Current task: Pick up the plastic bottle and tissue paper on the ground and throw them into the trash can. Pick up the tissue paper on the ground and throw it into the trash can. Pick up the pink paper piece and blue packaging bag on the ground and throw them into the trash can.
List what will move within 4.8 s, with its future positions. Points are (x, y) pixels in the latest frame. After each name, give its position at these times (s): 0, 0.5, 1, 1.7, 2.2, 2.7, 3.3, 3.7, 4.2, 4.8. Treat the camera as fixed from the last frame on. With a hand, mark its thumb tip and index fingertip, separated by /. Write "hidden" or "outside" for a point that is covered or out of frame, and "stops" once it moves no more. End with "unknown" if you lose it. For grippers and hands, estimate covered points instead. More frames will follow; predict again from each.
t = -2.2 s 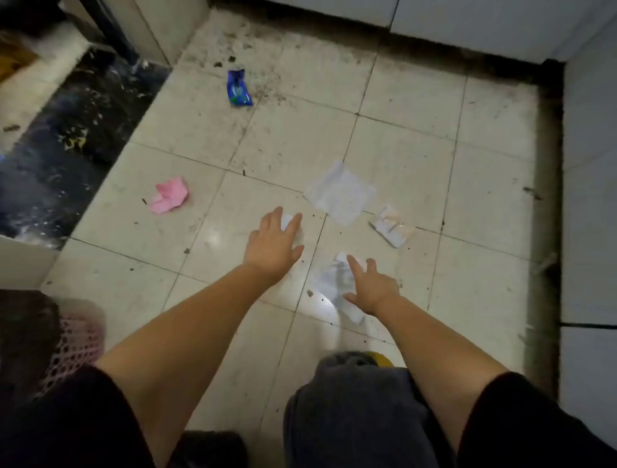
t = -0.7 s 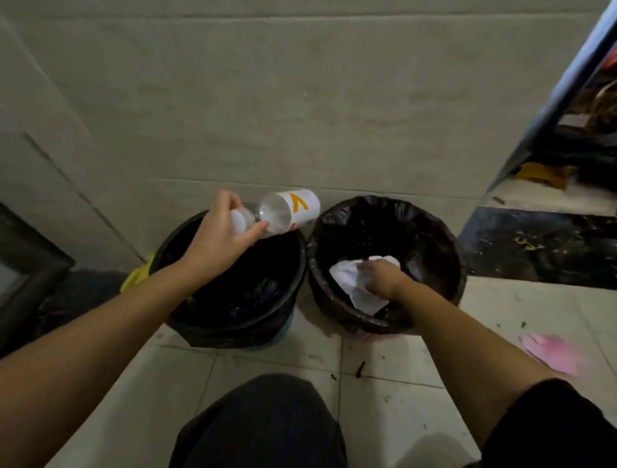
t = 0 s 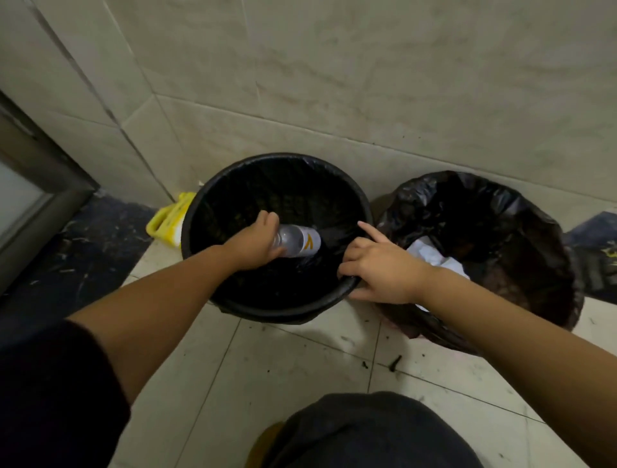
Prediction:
clear bottle with white and orange label: (292, 241) (288, 262) hidden hidden hidden hidden hidden (298, 256) stops
square white tissue: outside outside outside outside outside outside (427, 273) (421, 271) stops
small folded stained tissue: outside outside outside outside outside outside (464, 294) (463, 312) stops
left hand: (284, 247)/(273, 228) (284, 256)/(280, 248) outside outside outside outside (414, 277)/(425, 271) (562, 224)/(568, 219) outside outside
right hand: (343, 293)/(348, 281) (361, 290)/(350, 274) outside outside outside outside (476, 306)/(483, 279) outside outside outside

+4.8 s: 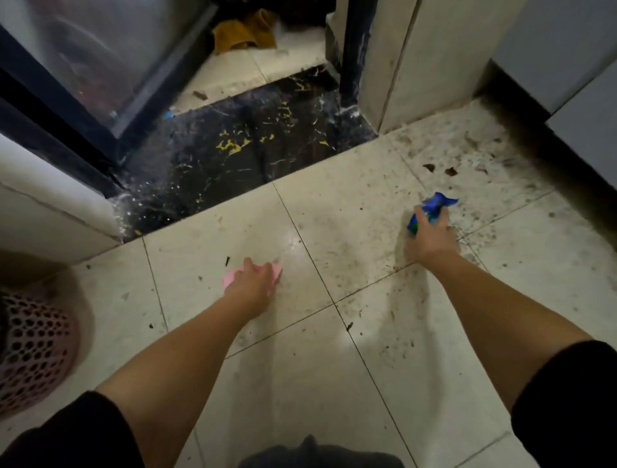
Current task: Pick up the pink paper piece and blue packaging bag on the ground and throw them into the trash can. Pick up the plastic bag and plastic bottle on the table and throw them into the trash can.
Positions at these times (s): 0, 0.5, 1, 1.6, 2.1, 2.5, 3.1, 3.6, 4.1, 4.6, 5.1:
pink paper piece: (253, 276) (267, 294) outside outside (14, 367) stops
blue packaging bag: (431, 209) (409, 213) (25, 159) (26, 314) (62, 327) stops
left hand: (272, 291)/(270, 271) (262, 282)/(255, 287) outside outside outside unknown
right hand: (416, 234)/(418, 210) (409, 237)/(409, 229) (19, 225)/(28, 211) outside unknown

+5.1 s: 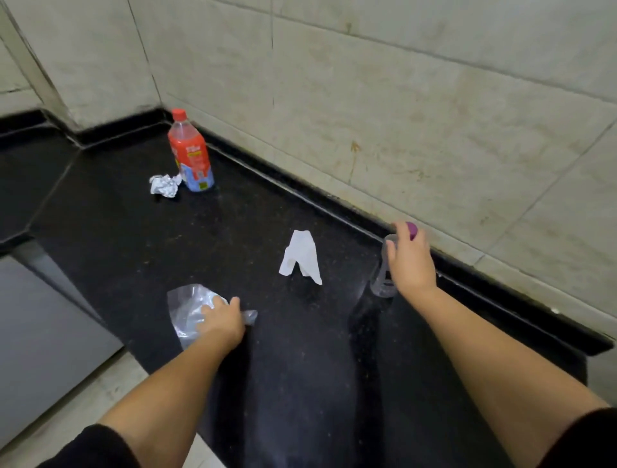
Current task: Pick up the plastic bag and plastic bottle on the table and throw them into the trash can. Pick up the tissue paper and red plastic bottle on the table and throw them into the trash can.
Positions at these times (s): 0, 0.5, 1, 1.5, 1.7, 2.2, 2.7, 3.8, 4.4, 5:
clear plastic bag: (201, 311) (150, 403) outside hidden hidden hidden hidden hidden hidden hidden
clear bottle with purple cap: (389, 264) (296, 315) outside hidden hidden hidden hidden hidden hidden hidden
left hand: (239, 322)/(234, 306) (173, 386)/(175, 378) outside unknown
right hand: (391, 240)/(395, 223) (301, 292)/(298, 268) outside unknown

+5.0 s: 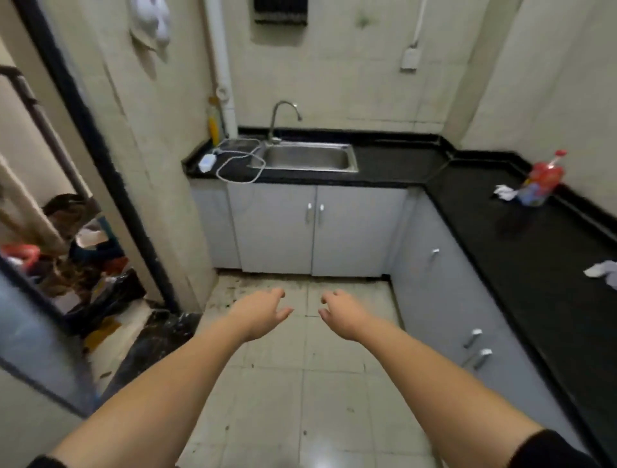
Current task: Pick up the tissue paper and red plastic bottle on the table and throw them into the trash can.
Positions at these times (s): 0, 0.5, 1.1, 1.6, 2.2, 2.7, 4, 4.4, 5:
folded white tissue: (603, 271) (603, 271) (603, 271) (605, 264) (560, 216) (552, 165) (451, 185) (375, 208) (246, 396)
crumpled silvery white paper ball: (505, 193) (505, 193) (505, 193) (505, 193) (505, 193) (509, 191) (380, 182) (308, 226) outside
red plastic bottle: (542, 180) (542, 180) (542, 180) (542, 180) (542, 180) (542, 180) (427, 176) (345, 202) (183, 426)
left hand: (292, 307)/(282, 294) (490, 282)/(475, 273) (530, 263)/(529, 257) (529, 259)/(526, 259) (516, 226)/(521, 222) (508, 198)/(513, 193) (385, 190)/(381, 185) (316, 232)/(305, 225) outside
right hand: (321, 306)/(325, 300) (517, 292)/(519, 292) (603, 273)/(598, 277) (588, 270)/(600, 271) (571, 205)/(569, 217) (551, 146)/(570, 138) (442, 168)/(446, 168) (358, 191)/(359, 187) (198, 402)/(192, 381)

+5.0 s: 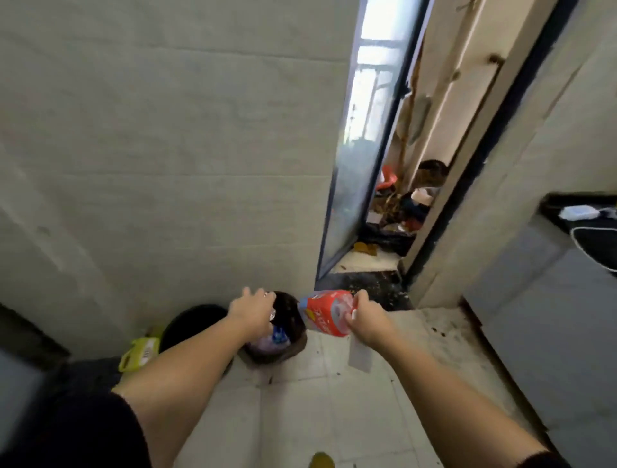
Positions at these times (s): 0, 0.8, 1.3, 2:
folded white tissue: (360, 352) (219, 330) (201, 375) (280, 307)
crumpled silvery white paper ball: (271, 313) (164, 328) (174, 351) (263, 322)
red plastic bottle: (327, 312) (198, 310) (204, 338) (216, 322)
left hand: (268, 321)/(268, 301) (163, 328)/(159, 326) (172, 354)/(169, 346) (261, 322)/(260, 317)
right hand: (343, 311)/(355, 302) (209, 319)/(217, 317) (200, 361)/(207, 363) (280, 312)/(284, 307)

